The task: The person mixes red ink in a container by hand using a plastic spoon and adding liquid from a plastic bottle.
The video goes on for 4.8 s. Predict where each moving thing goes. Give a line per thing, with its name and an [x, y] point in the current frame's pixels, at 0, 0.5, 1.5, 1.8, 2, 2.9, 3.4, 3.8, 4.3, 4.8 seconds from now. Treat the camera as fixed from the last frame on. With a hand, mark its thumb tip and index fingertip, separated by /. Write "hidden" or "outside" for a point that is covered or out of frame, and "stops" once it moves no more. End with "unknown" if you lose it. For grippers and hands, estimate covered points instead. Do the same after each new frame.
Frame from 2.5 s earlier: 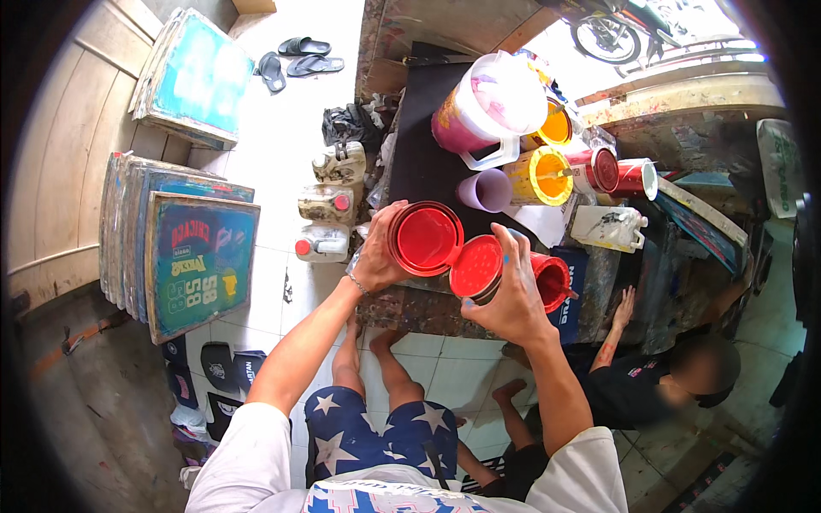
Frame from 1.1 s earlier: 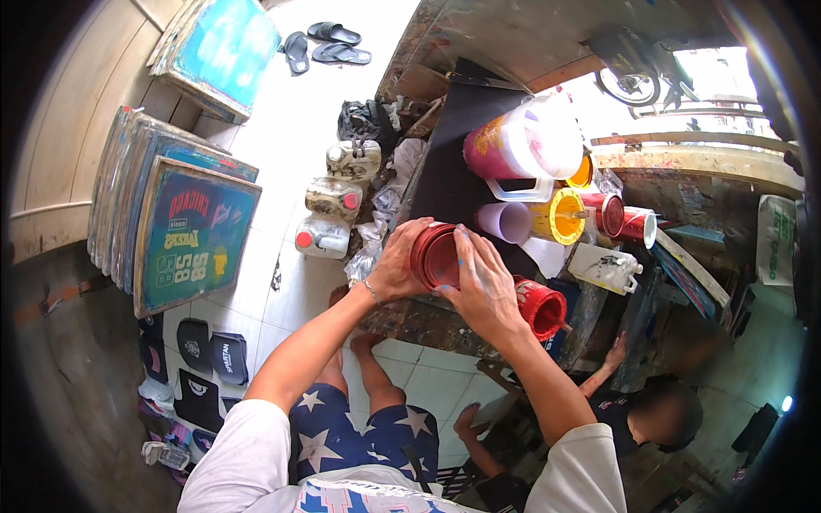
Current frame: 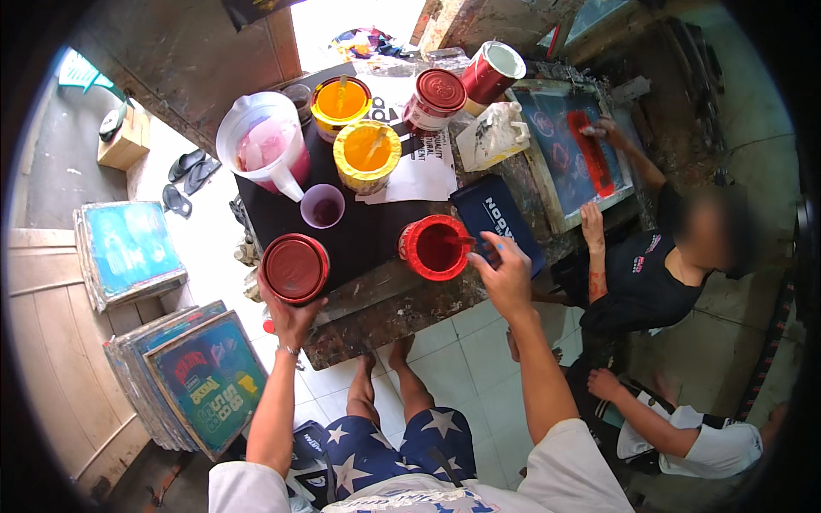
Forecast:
ink-stained plastic spoon: [462, 241] [444, 258] [439, 245] [441, 239] [444, 259] [438, 260] [444, 256] [445, 242] [448, 256] [440, 255]
left hand: [322, 299]/[274, 270] [432, 280]/[409, 225] [436, 275]/[411, 227] [437, 274]/[410, 228] [438, 274]/[410, 228] [438, 273]/[410, 226] [436, 274]/[407, 227] [440, 275]/[412, 225] [431, 278]/[416, 228] [426, 280]/[387, 233]
right hand: [476, 257]/[486, 238] [446, 267]/[451, 267] [445, 250]/[450, 250] [446, 253]/[452, 252] [449, 264]/[455, 262] [446, 263]/[450, 263] [449, 263]/[453, 261] [451, 246]/[456, 246] [487, 165]/[535, 143] [491, 145]/[517, 132]

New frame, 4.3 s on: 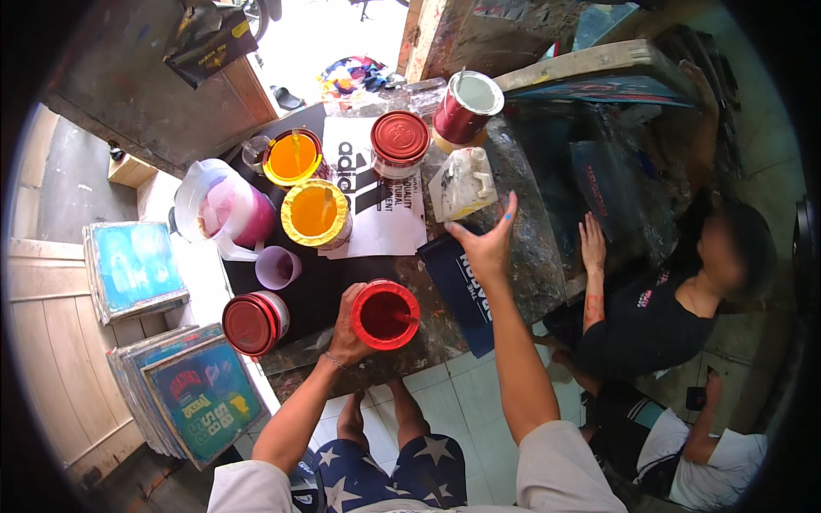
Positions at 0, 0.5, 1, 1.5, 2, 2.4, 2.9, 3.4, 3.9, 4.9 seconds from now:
open red ink container: [385, 314] [369, 320] [331, 374] [319, 395] [315, 407] [317, 409] [318, 412] [319, 412] [322, 411] [322, 401]
ink-stained plastic spoon: [405, 318] [396, 320] [353, 375] [344, 399] [343, 422] [346, 423] [345, 424] [347, 424] [351, 423] [343, 403]
stained white plastic bottle: [463, 185] [462, 185] [439, 364] [354, 458] [351, 470] [340, 483] [339, 486] [341, 487] [344, 483] [340, 470]
left hand: [394, 335]/[375, 288] [384, 340]/[346, 292] [347, 393]/[303, 349] [329, 405]/[284, 374] [328, 413]/[283, 398] [334, 419]/[286, 400] [333, 422]/[286, 400] [336, 422]/[286, 401] [339, 421]/[289, 400] [339, 416]/[289, 384]
right hand: [453, 220]/[511, 192] [459, 197]/[491, 179] [447, 390]/[480, 344] [364, 475]/[378, 442] [365, 487]/[372, 453] [355, 488]/[365, 459] [355, 489]/[364, 459] [357, 489]/[367, 461] [364, 486]/[373, 461] [362, 483]/[375, 454]

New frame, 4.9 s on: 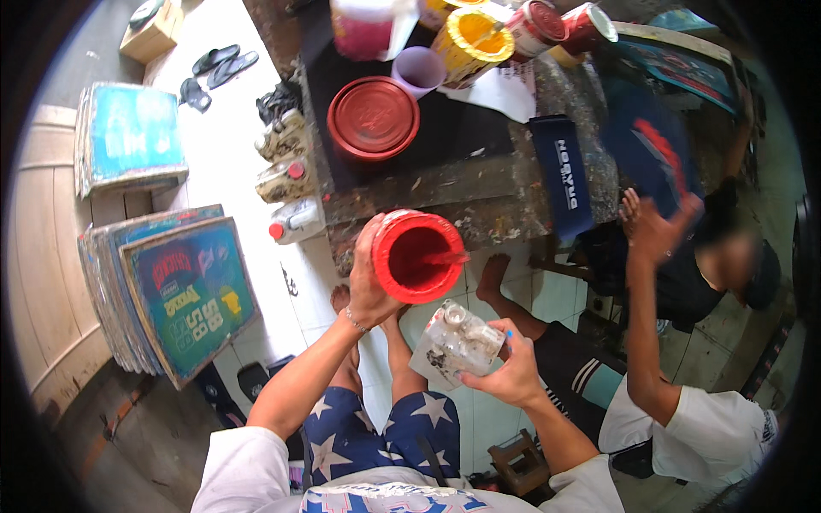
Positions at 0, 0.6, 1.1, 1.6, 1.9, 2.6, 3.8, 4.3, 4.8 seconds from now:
open red ink container: [418, 256] [385, 219] [393, 217] [407, 234] [427, 243] [451, 285] [485, 358] [472, 362] [457, 369]
ink-stained plastic spoon: [450, 258] [411, 217] [420, 216] [436, 261] [455, 260] [505, 284] [569, 382] [552, 402] [497, 417]
stained white plastic bottle: [457, 346] [542, 173] [502, 119] stops
left hand: [427, 283]/[383, 224] [402, 249]/[355, 192] [406, 247]/[356, 186] [413, 263]/[370, 193] [433, 274]/[397, 201] [451, 319]/[420, 229] [478, 387]/[462, 302] [461, 391]/[441, 308] [442, 390]/[436, 331]
right hand: [458, 375]/[479, 330] [531, 195]/[571, 174] [496, 158]/[537, 135] [448, 282]/[451, 263] [467, 293]/[471, 275] [504, 288]/[515, 288] [559, 391]/[568, 391] [550, 408]/[558, 414] [498, 417]/[508, 419]

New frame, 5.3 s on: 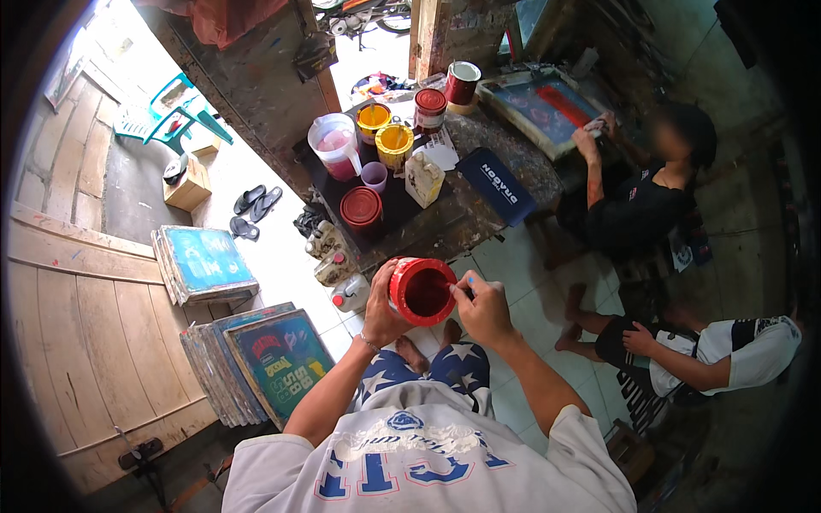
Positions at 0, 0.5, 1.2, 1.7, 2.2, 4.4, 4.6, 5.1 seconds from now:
open red ink container: [422, 291] [429, 295] [426, 302] [427, 302] [422, 302] [449, 317] [469, 317] [479, 315]
ink-stained plastic spoon: [450, 286] [451, 309] [452, 297] [445, 314] [445, 299] hidden hidden [510, 315]
left hand: [432, 313]/[399, 263] [434, 322]/[404, 271] [435, 325]/[404, 272] [436, 329]/[404, 274] [434, 328]/[403, 273] [452, 348]/[445, 289] [466, 345]/[467, 287] [474, 344]/[473, 287]
right hand: [448, 289]/[455, 291] [449, 306]/[456, 307] [453, 299]/[459, 302] [449, 305]/[456, 306] [446, 305]/[454, 307] [480, 324]/[480, 324] [491, 329]/[491, 328] [511, 314]/[513, 318]

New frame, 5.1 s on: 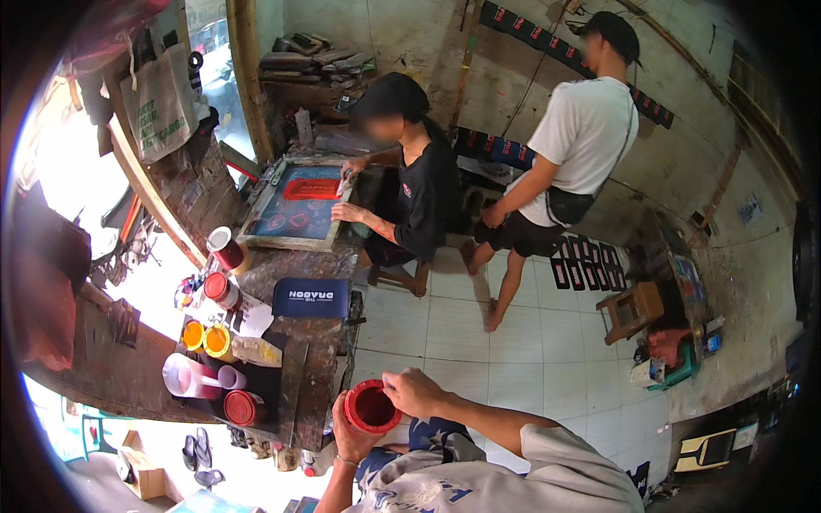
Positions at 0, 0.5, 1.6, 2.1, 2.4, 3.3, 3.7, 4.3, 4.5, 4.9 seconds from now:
open red ink container: [372, 407] [365, 408] [361, 419] [363, 421] [364, 423] [367, 424] [366, 424] [360, 427] stops
ink-stained plastic spoon: [384, 390] hidden [372, 422] [371, 408] [373, 425] [371, 410] [370, 410] [370, 436] stops
left hand: [392, 425]/[347, 394] [386, 428]/[340, 398] [381, 437]/[335, 409] [381, 437]/[334, 409] [382, 441]/[336, 413] [384, 441]/[335, 415] [383, 442]/[335, 415] [381, 441]/[330, 416] [381, 442]/[327, 418] [377, 447]/[324, 422]
right hand: [383, 389]/[389, 388] [376, 407]/[383, 405] [371, 417]/[376, 414] [369, 414]/[375, 411] [370, 418]/[378, 414] [370, 411]/[377, 409] [372, 421]/[378, 418] [370, 435]/[375, 431] [367, 423]/[373, 419] [366, 433]/[370, 428]

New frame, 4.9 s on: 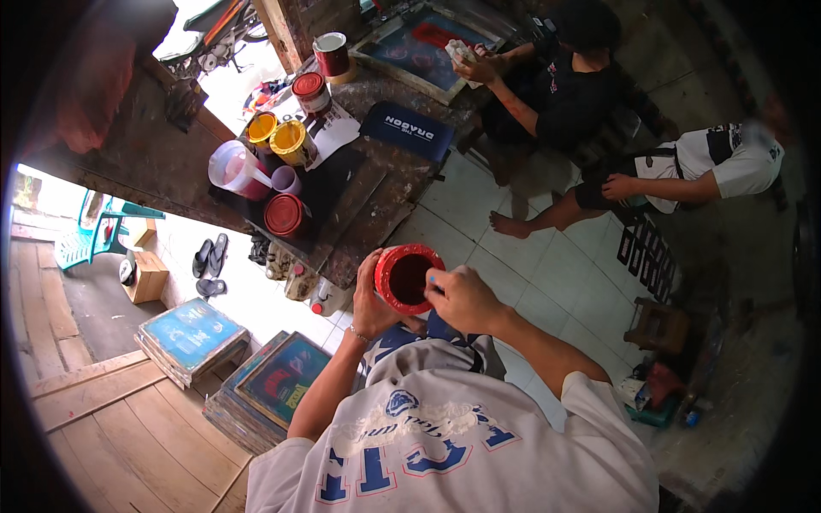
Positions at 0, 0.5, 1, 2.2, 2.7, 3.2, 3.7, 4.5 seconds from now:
open red ink container: [408, 278] [376, 286] [369, 287] [399, 277] [402, 275] [412, 267] [416, 266] [425, 254]
ink-stained plastic spoon: [426, 290] [395, 290] [393, 286] [422, 268] [421, 264] [433, 248] [439, 245] hidden
left hand: [419, 307]/[378, 256] [392, 312]/[354, 262] [387, 310]/[346, 258] [407, 297]/[371, 253] [410, 295]/[371, 251] [421, 292]/[381, 246] [422, 291]/[383, 244] [434, 281]/[405, 230]
right hand: [426, 286]/[434, 282] [400, 292]/[407, 291] [399, 286]/[410, 284] [427, 261]/[430, 258] [427, 260]/[431, 261] [433, 250]/[438, 249] [433, 253]/[440, 253] [439, 265]/[442, 262]

